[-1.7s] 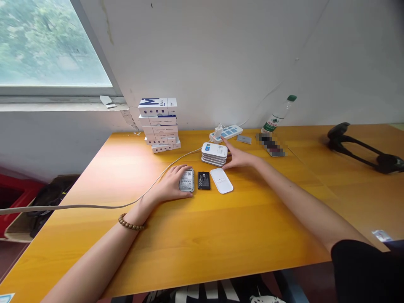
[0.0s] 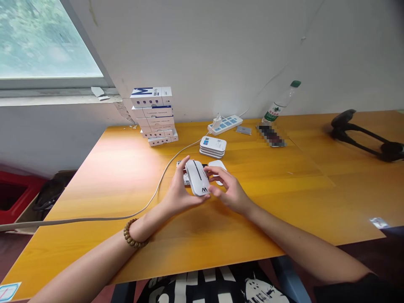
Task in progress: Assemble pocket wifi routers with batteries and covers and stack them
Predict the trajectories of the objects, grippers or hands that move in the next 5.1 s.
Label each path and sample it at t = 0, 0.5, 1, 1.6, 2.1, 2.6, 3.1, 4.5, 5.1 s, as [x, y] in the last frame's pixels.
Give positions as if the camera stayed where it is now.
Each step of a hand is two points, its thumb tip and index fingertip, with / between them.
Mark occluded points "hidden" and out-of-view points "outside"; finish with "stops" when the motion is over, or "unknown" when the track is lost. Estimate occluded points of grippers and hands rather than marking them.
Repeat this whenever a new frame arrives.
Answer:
white pocket wifi router: [197, 178] [200, 178] [199, 182] [203, 187] [200, 185] [211, 205] [212, 210] [217, 208] [216, 211]
white router back cover: hidden hidden hidden hidden [209, 182] [220, 169] [218, 171] stops
black rectangular battery: hidden hidden hidden hidden hidden hidden [213, 209] [219, 210] [202, 169]
left hand: [209, 193]/[190, 158] [209, 198]/[190, 161] [209, 204]/[194, 162] [208, 204]/[206, 173] [208, 203]/[202, 170] [213, 233]/[214, 197] [210, 233]/[219, 198] [216, 234]/[217, 195] [214, 237]/[221, 199]
right hand: [205, 188]/[203, 171] [209, 190]/[203, 164] [204, 195]/[203, 164] [208, 206]/[200, 168] [211, 187]/[204, 168] [227, 162]/[226, 160] [222, 165]/[222, 163] [224, 213]/[230, 208] [204, 160]/[204, 159]

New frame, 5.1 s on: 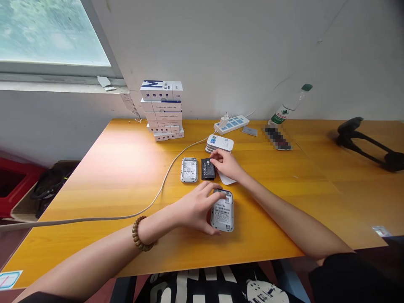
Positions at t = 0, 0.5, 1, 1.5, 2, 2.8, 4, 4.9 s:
white pocket wifi router: [222, 210] [188, 166] [189, 168] stops
white pocket wifi router: hidden hidden hidden hidden [220, 142] [218, 141] [221, 199] [212, 218]
left hand: [219, 236]/[227, 198] [189, 180]/[188, 154] [187, 183]/[191, 155] [187, 185]/[192, 157] [189, 186]/[193, 158] [192, 186]/[192, 157] [221, 228]/[217, 174] [219, 236]/[212, 201]
right hand: [211, 158]/[211, 158] [205, 179]/[204, 162] [204, 178]/[203, 163] [206, 180]/[202, 162] [206, 180]/[202, 163] [220, 150]/[217, 133] [222, 201]/[223, 206] [216, 238]/[206, 199]

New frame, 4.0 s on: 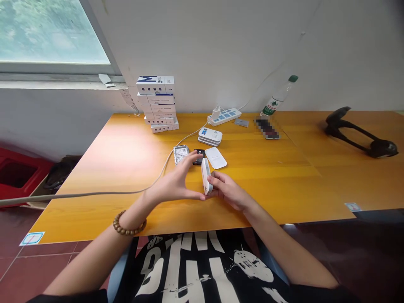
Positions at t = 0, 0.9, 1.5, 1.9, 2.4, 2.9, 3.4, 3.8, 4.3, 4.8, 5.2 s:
white pocket wifi router: [206, 176] [199, 193] [200, 192] [199, 194] [199, 200] [196, 200] [195, 197] [195, 196] [198, 195] stops
white router back cover: hidden hidden hidden hidden hidden [222, 180] [214, 158] stops
left hand: [204, 198]/[203, 155] [205, 207]/[200, 179] [207, 210]/[199, 183] [203, 212]/[197, 179] [201, 217]/[200, 183] [198, 218]/[197, 179] [192, 216]/[194, 178] [190, 213]/[196, 178] [193, 212]/[197, 179] [198, 213]/[198, 178] [198, 213]/[196, 176]
right hand: [206, 176]/[209, 183] [203, 209]/[195, 178] [208, 206]/[193, 181] [201, 213]/[196, 182] [200, 223]/[197, 181] [220, 191]/[225, 166] [220, 170]/[215, 148] [221, 170]/[208, 148] [222, 170]/[206, 149] [221, 172]/[208, 147] [215, 170]/[206, 148]

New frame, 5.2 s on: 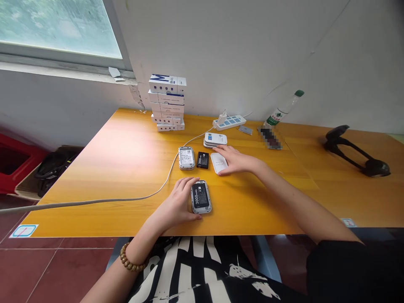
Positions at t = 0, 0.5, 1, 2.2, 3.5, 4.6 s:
white pocket wifi router: [201, 197] [201, 197] [201, 198] [185, 155] stops
black rectangular battery: [201, 195] [201, 197] [208, 184] [203, 158] stops
left hand: [199, 217]/[200, 180] [201, 216]/[199, 178] [199, 216]/[199, 179] [184, 170]/[184, 143] [188, 170]/[186, 145] [185, 170]/[187, 148]
right hand: [218, 175]/[210, 151] [197, 188]/[200, 186] [209, 179]/[209, 172] [205, 168]/[197, 150] [207, 170]/[194, 149] [216, 143]/[213, 130]

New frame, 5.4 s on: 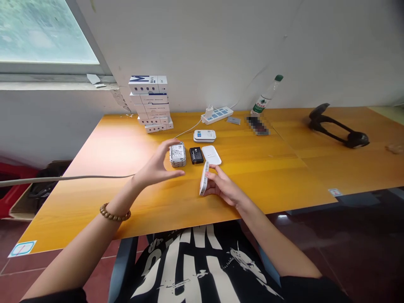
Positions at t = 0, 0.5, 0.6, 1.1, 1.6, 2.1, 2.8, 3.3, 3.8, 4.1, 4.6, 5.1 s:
white pocket wifi router: [204, 178] [199, 186] [197, 185] [197, 187] [197, 189] [197, 189] [196, 190] [189, 194] stops
white router back cover: hidden hidden hidden hidden hidden hidden [204, 194] [204, 194] [209, 155] stops
left hand: [184, 172]/[181, 142] [204, 201]/[202, 175] [204, 201]/[201, 176] [204, 203]/[200, 180] [204, 205]/[198, 180] [202, 204]/[199, 182] [202, 206]/[197, 181] [187, 209]/[190, 178] stops
right hand: [204, 171]/[205, 168] [201, 186]/[194, 178] [202, 196]/[195, 176] [202, 202]/[193, 178] [203, 201]/[192, 179] [203, 204]/[190, 178] [214, 192]/[202, 185] [212, 201]/[195, 177] [217, 164]/[206, 143] [216, 165]/[204, 144] [218, 167]/[200, 145] [218, 167]/[201, 144]

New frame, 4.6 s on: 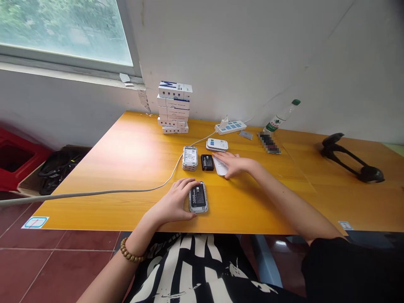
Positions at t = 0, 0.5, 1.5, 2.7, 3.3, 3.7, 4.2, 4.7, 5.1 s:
white pocket wifi router: [198, 198] [198, 197] [198, 196] [199, 195] [198, 186] [189, 149] [190, 154] stops
white router back cover: [220, 166] [222, 166] [234, 165] stops
black rectangular battery: [198, 196] [198, 196] [198, 195] [205, 198] [207, 158] stops
left hand: [193, 214]/[202, 184] [194, 214]/[202, 183] [195, 215]/[199, 179] [197, 213]/[200, 179] [196, 201]/[193, 166] [188, 159]/[184, 136] [189, 166]/[187, 144] stops
right hand: [226, 178]/[211, 153] [226, 178]/[212, 152] [208, 184]/[203, 178] [211, 199]/[213, 199] [208, 154]/[206, 152] [209, 171]/[202, 154] [210, 170]/[201, 154] [209, 169]/[202, 149] [218, 146]/[217, 135]

